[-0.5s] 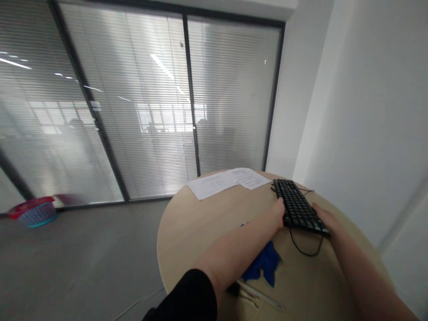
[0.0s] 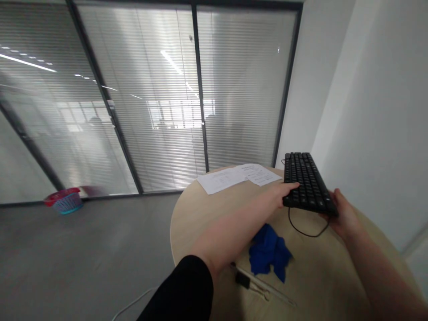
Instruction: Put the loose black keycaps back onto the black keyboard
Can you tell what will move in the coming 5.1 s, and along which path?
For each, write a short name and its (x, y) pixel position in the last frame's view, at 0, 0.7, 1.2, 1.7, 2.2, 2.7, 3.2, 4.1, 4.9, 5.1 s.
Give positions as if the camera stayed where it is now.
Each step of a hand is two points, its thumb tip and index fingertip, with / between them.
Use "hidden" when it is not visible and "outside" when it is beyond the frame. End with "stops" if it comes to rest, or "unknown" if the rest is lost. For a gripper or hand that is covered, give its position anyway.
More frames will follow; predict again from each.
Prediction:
black wired keyboard: (306, 180) (254, 142) (222, 138) (216, 161) (215, 186) stops
left hand: (300, 182)/(303, 187) (245, 146)/(248, 149) (210, 140)/(214, 143) (207, 162)/(209, 166) (208, 187)/(208, 191) (208, 187)/(206, 184) (251, 207)/(249, 201) (247, 210)/(247, 202) stops
right hand: (330, 190)/(312, 188) (309, 197)/(300, 197) (308, 199)/(300, 199) (308, 201)/(301, 201) (305, 202)/(299, 203) (302, 204)/(297, 204) (286, 207)/(286, 196) (283, 217)/(281, 208) stops

